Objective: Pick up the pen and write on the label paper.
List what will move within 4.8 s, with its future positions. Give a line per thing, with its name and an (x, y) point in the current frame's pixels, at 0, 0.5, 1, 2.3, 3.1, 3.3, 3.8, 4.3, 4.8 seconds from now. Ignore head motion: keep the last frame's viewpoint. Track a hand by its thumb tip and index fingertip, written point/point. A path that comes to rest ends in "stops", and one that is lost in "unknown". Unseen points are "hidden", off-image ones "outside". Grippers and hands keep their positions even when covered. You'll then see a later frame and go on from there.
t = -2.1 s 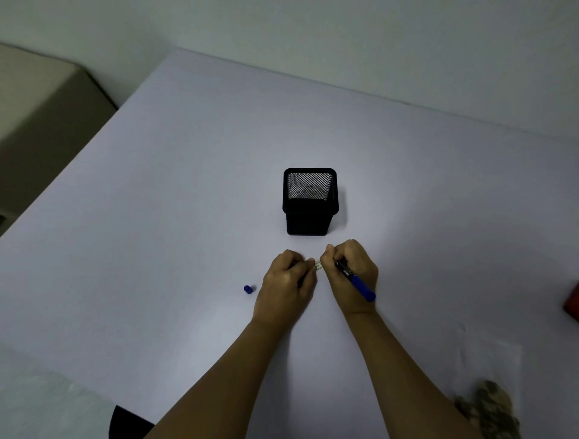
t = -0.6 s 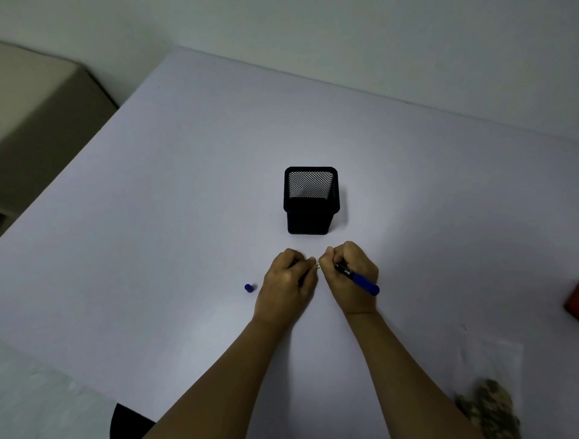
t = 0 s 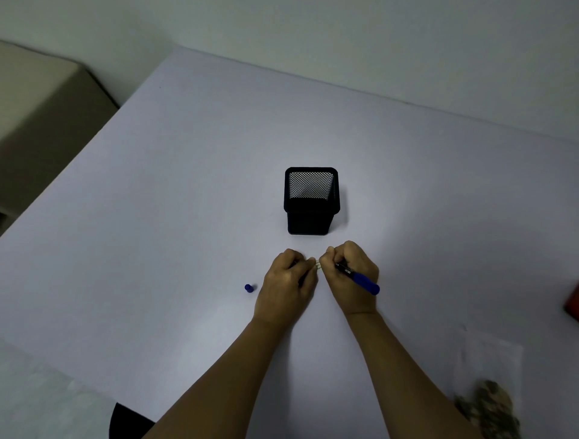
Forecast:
blue marker pen: (355, 278) (355, 278) (354, 277) (354, 271) (355, 274) (355, 274) (354, 275) (354, 274) (420, 287)

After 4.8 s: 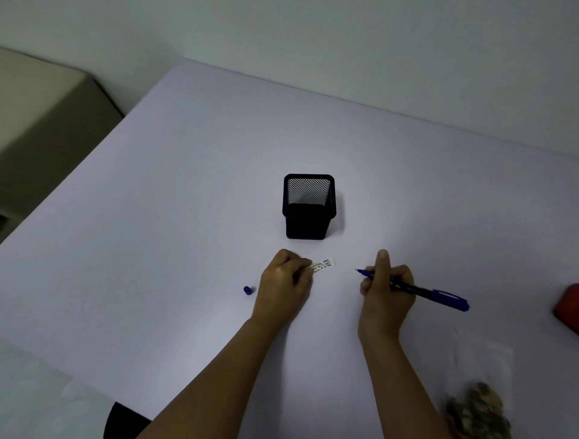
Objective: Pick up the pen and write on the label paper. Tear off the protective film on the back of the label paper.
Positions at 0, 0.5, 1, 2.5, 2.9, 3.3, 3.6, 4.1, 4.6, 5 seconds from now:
blue marker pen: (413, 290) (412, 308) (379, 292) (345, 241) (315, 187) (315, 195) stops
small blue pen cap: (248, 291) (266, 285) (289, 277) (299, 258) hidden hidden hidden hidden hidden hidden
small printed label: (322, 265) (323, 267) (323, 267) (323, 267) (323, 267) (323, 267) (323, 267) (325, 268) (324, 273) (329, 253)
left hand: (308, 268)/(308, 260) (280, 271)/(280, 258) (285, 282)/(297, 278) (283, 241)/(296, 266) (281, 201)/(287, 200) (283, 200)/(290, 203) (273, 237)/(278, 232) (312, 278)/(309, 268) (311, 273)/(310, 272) (316, 252)/(319, 242)
right hand: (384, 252)/(380, 274) (388, 271)/(378, 293) (358, 258)/(362, 296) (380, 206)/(362, 218) (312, 175)/(321, 169) (316, 177)/(330, 160) (366, 207)/(369, 197) (330, 276)/(334, 260) (330, 275)/(334, 272) (335, 259)/(334, 251)

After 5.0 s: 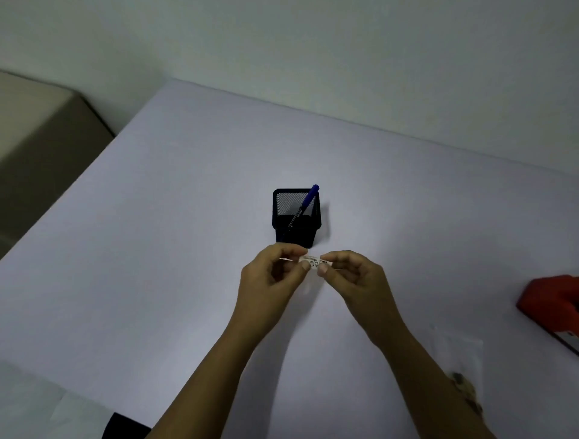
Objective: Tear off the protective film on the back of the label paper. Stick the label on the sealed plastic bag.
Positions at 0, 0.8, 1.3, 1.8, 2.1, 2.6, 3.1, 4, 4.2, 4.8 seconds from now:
small printed label: (316, 263) outside hidden hidden hidden (276, 277) (307, 296) (474, 353) (480, 360) (457, 360)
white label backing strip: hidden hidden hidden hidden hidden (321, 290) (314, 310) (321, 323) stops
right hand: (321, 268)/(320, 261) (541, 225)/(576, 168) unknown

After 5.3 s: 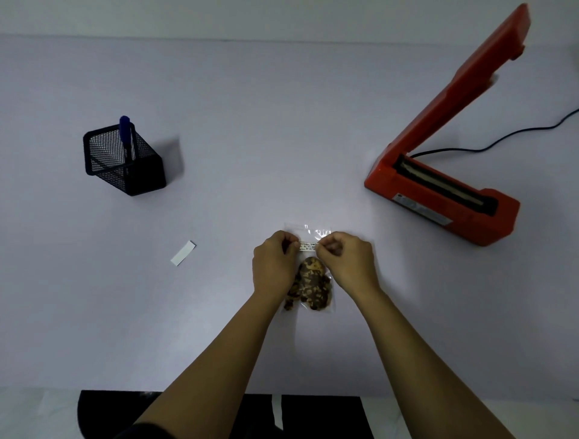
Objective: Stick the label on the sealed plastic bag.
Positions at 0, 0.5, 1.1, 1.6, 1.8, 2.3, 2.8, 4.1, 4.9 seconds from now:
small printed label: (308, 247) (308, 248) (308, 248) (310, 247) (308, 246) (306, 245) (283, 52) stops
clear plastic bag of snacks: (309, 270) (309, 270) (309, 270) (309, 270) (309, 270) (309, 270) (311, 269) (282, 69) (282, 71)
left hand: (293, 240)/(295, 239) (292, 240)/(287, 232) (294, 240)/(286, 234) (297, 235)/(286, 237) (290, 234)/(284, 237) (289, 243)/(285, 237) (289, 266)/(277, 256) (263, 65)/(262, 65) (202, 149)/(190, 139)
right hand: (318, 246)/(318, 244) (321, 245)/(323, 239) (319, 244)/(323, 239) (320, 240)/(327, 234) (324, 241)/(329, 234) (322, 244)/(329, 233) (315, 280)/(330, 260) (289, 69)/(302, 59) (239, 144)/(251, 128)

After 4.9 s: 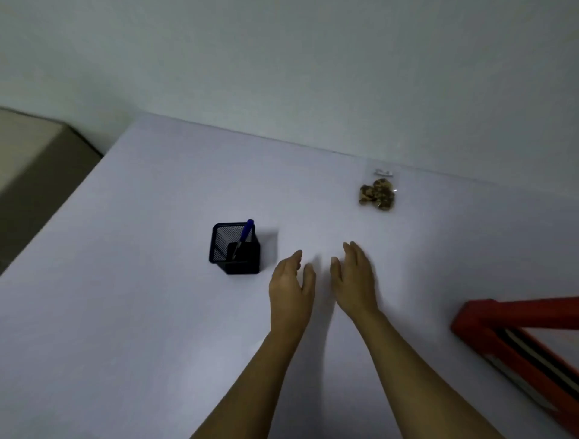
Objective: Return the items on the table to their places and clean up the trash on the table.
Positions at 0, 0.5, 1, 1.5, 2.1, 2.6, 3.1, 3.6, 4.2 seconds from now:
white label backing strip: (260, 346) (260, 346) (260, 346) (260, 346) (260, 346) (260, 346) (264, 342) (219, 385) outside
black mesh pen holder: (236, 248) (236, 248) (282, 208) (341, 149) stops
left hand: (308, 265)/(297, 250) (265, 275)/(207, 260) (303, 222)/(272, 211) (360, 164)/(331, 154) (345, 192)/(321, 175) (256, 331)/(256, 318) (259, 347)/(260, 336) (212, 380)/(211, 385) outside
right hand: (335, 258)/(346, 243) (310, 298)/(329, 271) (340, 251)/(362, 235) (346, 235)/(369, 219) (344, 239)/(367, 223) (312, 322)/(331, 300) (299, 344)/(319, 317) (260, 363)/(279, 329) outside

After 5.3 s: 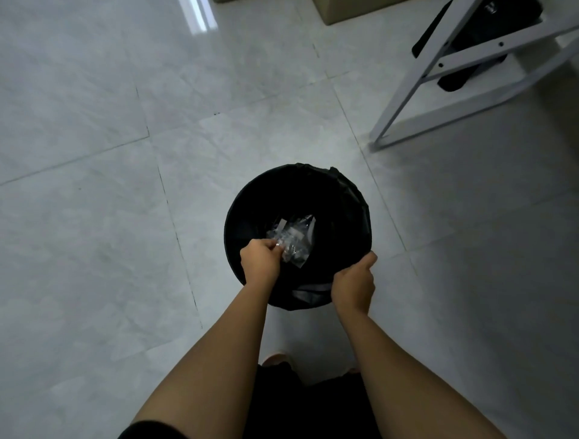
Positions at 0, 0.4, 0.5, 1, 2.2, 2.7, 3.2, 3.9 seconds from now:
left hand: (280, 245)/(281, 248) (264, 213)/(266, 213) (261, 173)/(278, 196) unknown
right hand: (354, 270)/(368, 258) (355, 239)/(390, 226) (383, 199)/(424, 189) unknown

